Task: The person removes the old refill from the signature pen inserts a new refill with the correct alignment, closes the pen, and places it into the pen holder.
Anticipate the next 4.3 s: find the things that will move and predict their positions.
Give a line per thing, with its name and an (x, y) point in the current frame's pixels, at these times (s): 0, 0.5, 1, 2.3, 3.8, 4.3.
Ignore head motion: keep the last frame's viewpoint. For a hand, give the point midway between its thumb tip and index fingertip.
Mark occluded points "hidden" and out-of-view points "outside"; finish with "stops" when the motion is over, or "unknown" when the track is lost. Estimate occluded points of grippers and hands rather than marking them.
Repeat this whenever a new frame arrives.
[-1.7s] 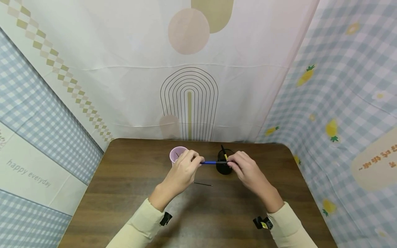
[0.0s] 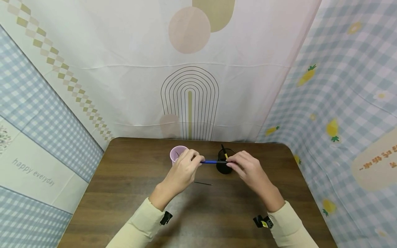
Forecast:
blue and black signature pen: hidden (215, 162) (215, 163) (215, 163) (228, 153) (236, 152)

